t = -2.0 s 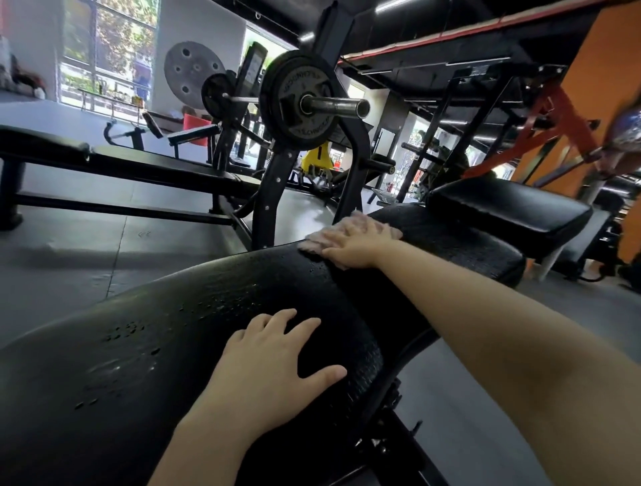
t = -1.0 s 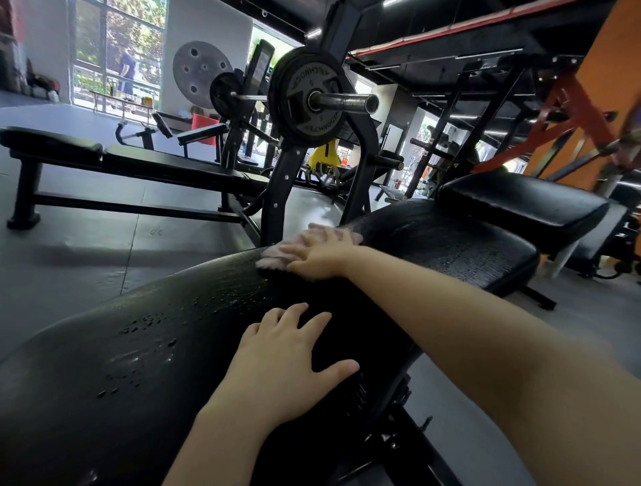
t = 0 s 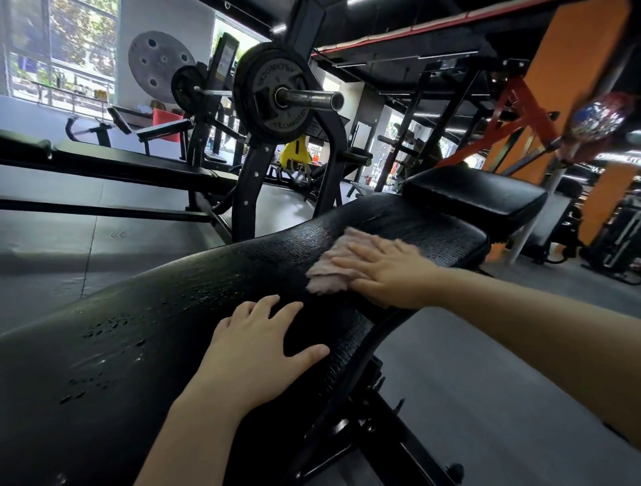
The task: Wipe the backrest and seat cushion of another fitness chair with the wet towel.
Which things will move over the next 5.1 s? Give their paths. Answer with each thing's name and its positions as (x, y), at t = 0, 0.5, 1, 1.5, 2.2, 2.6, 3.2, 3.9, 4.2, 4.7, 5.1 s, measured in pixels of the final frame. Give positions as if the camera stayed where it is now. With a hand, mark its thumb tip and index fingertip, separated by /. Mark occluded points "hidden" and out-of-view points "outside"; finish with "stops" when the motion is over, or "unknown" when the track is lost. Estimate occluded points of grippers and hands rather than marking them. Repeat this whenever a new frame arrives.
pinkish wet towel: (349, 259) (326, 257) (391, 261) (421, 242) (387, 244) (375, 248) (285, 342) (314, 308) (282, 257) (260, 248) (303, 368)
left hand: (326, 339)/(305, 288) (324, 340)/(302, 288) (326, 343)/(301, 293) (324, 342)/(301, 293) (326, 341)/(302, 293) (321, 343)/(298, 295) (257, 369)/(248, 346) (361, 336)/(352, 287) (311, 263)/(313, 244) (290, 247)/(288, 233) (350, 420)/(344, 352)
right hand: (348, 275)/(330, 251) (313, 281)/(300, 255) (382, 278)/(367, 253) (418, 213)/(425, 212) (368, 278)/(355, 261) (369, 271)/(352, 254) (290, 357)/(284, 312) (379, 302)/(370, 299) (386, 302)/(366, 297) (386, 301)/(366, 298) (387, 302)/(371, 298)

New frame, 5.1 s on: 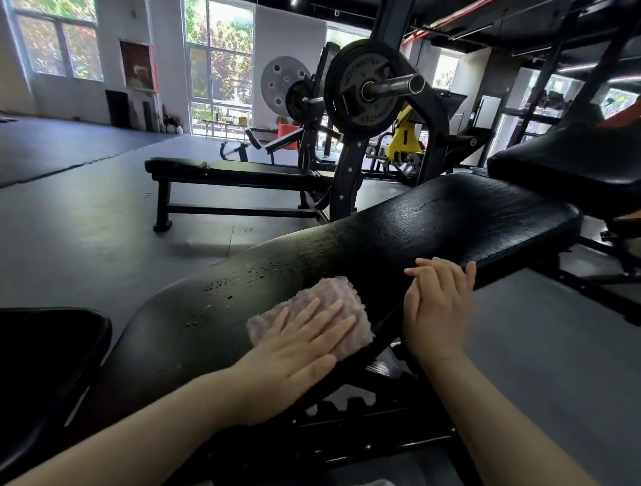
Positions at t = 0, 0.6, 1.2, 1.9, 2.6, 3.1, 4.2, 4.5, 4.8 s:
pinkish wet towel: (312, 317) (339, 244) (312, 302) (446, 231) (365, 242) (366, 232) (280, 256) (288, 242) (256, 263)
left hand: (342, 361)/(357, 313) (366, 248)/(372, 232) (323, 338)/(335, 302) (236, 413)/(280, 331) (253, 419)/(279, 333) (229, 384)/(258, 324) (221, 341)/(223, 318) (217, 347)/(224, 316) (216, 349)/(222, 314)
right hand: (423, 279)/(411, 276) (417, 281)/(408, 277) (321, 311)/(318, 311) (415, 239)/(431, 217) (326, 257)/(340, 236) (338, 243)/(346, 224) (268, 266)/(270, 247) (265, 260)/(270, 236) (243, 273)/(244, 256)

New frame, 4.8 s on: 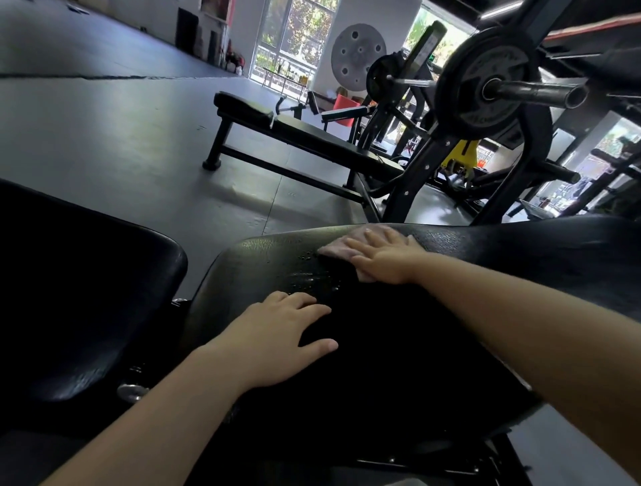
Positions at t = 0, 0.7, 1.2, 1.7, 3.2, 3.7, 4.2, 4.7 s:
pinkish wet towel: (363, 246) (346, 231) (405, 244) (468, 312) (196, 332) (365, 330) (317, 310) (274, 316)
left hand: (339, 338)/(337, 297) (338, 340)/(337, 298) (323, 325)/(336, 298) (298, 322)/(313, 292) (240, 326)/(197, 298) (423, 347)/(407, 300) (358, 328)/(354, 284) (318, 319)/(300, 282)
right hand: (350, 254)/(348, 234) (329, 251)/(327, 223) (391, 254)/(386, 233) (434, 325)/(433, 287) (429, 366)/(422, 345) (461, 362)/(461, 316) (442, 362)/(442, 337) (445, 361)/(447, 334)

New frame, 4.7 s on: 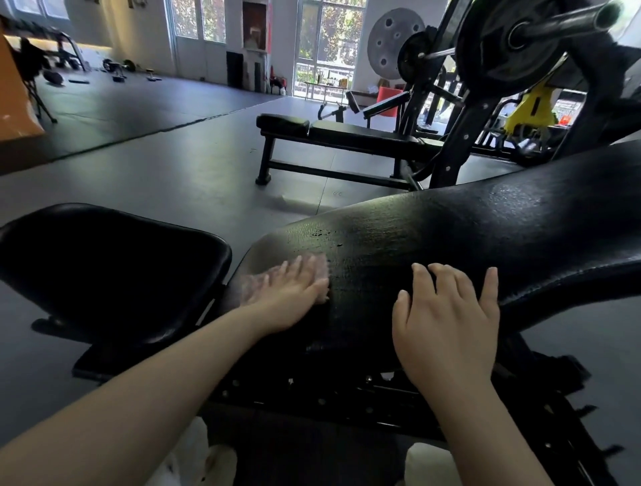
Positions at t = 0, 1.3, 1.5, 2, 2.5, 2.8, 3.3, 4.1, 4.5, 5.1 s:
pinkish wet towel: (287, 280) (303, 265) (407, 243) (264, 265) (259, 271) (274, 257) (402, 220) (303, 238) (401, 207) (302, 229)
left hand: (321, 278)/(309, 252) (344, 258)/(327, 239) (447, 247)/(438, 221) (288, 259)/(280, 242) (243, 286)/(254, 268) (230, 289)/(240, 265) (273, 294)/(269, 265) (267, 287)/(262, 267) (265, 288)/(260, 265) (249, 295)/(248, 271)
right hand: (412, 290)/(427, 274) (414, 295)/(431, 274) (420, 300)/(455, 271) (414, 301)/(437, 283) (270, 270)/(270, 243) (230, 276)/(238, 257) (374, 224)/(389, 205) (270, 258)/(280, 236) (365, 222)/(382, 197) (267, 246)/(278, 228)

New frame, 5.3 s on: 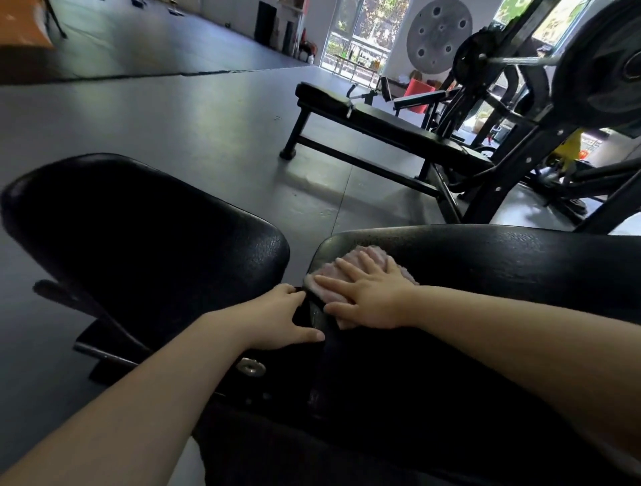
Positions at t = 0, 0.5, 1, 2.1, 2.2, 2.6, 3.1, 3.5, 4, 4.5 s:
pinkish wet towel: (356, 275) (358, 240) (335, 287) (403, 341) (425, 350) (340, 306) (420, 365) (351, 332) (359, 288) (462, 312)
left hand: (326, 331)/(312, 292) (323, 337)/(311, 293) (282, 299)/(287, 284) (378, 304)/(376, 278) (425, 330)/(411, 303) (354, 303)/(338, 275) (433, 366)/(435, 315) (389, 331)/(369, 294) (376, 290)/(366, 259) (495, 337)/(484, 292)
right hand: (324, 305)/(313, 274) (327, 253)/(326, 231) (299, 318)/(287, 292) (501, 352)/(494, 344) (534, 378)/(522, 377) (540, 397)/(521, 388) (564, 415)/(537, 401) (613, 422)/(605, 402) outside/(631, 391) outside

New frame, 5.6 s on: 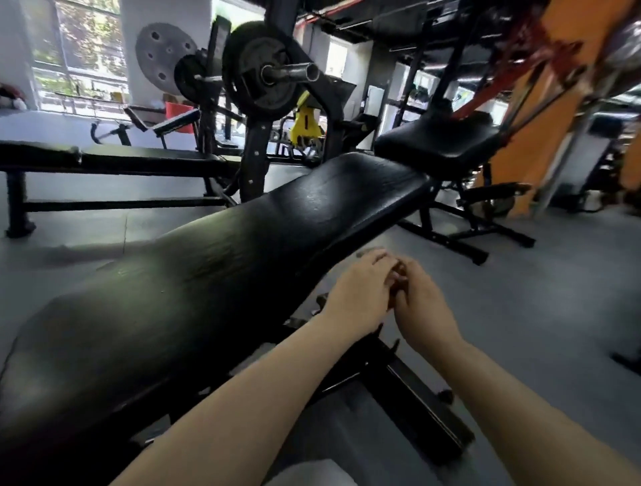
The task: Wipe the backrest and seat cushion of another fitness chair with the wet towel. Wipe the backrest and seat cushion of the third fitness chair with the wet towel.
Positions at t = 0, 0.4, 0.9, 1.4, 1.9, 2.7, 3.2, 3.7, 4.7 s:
pinkish wet towel: (391, 276) outside hidden hidden hidden hidden hidden hidden hidden
left hand: (389, 276)/(394, 259) outside unknown
right hand: (399, 287)/(387, 262) outside unknown

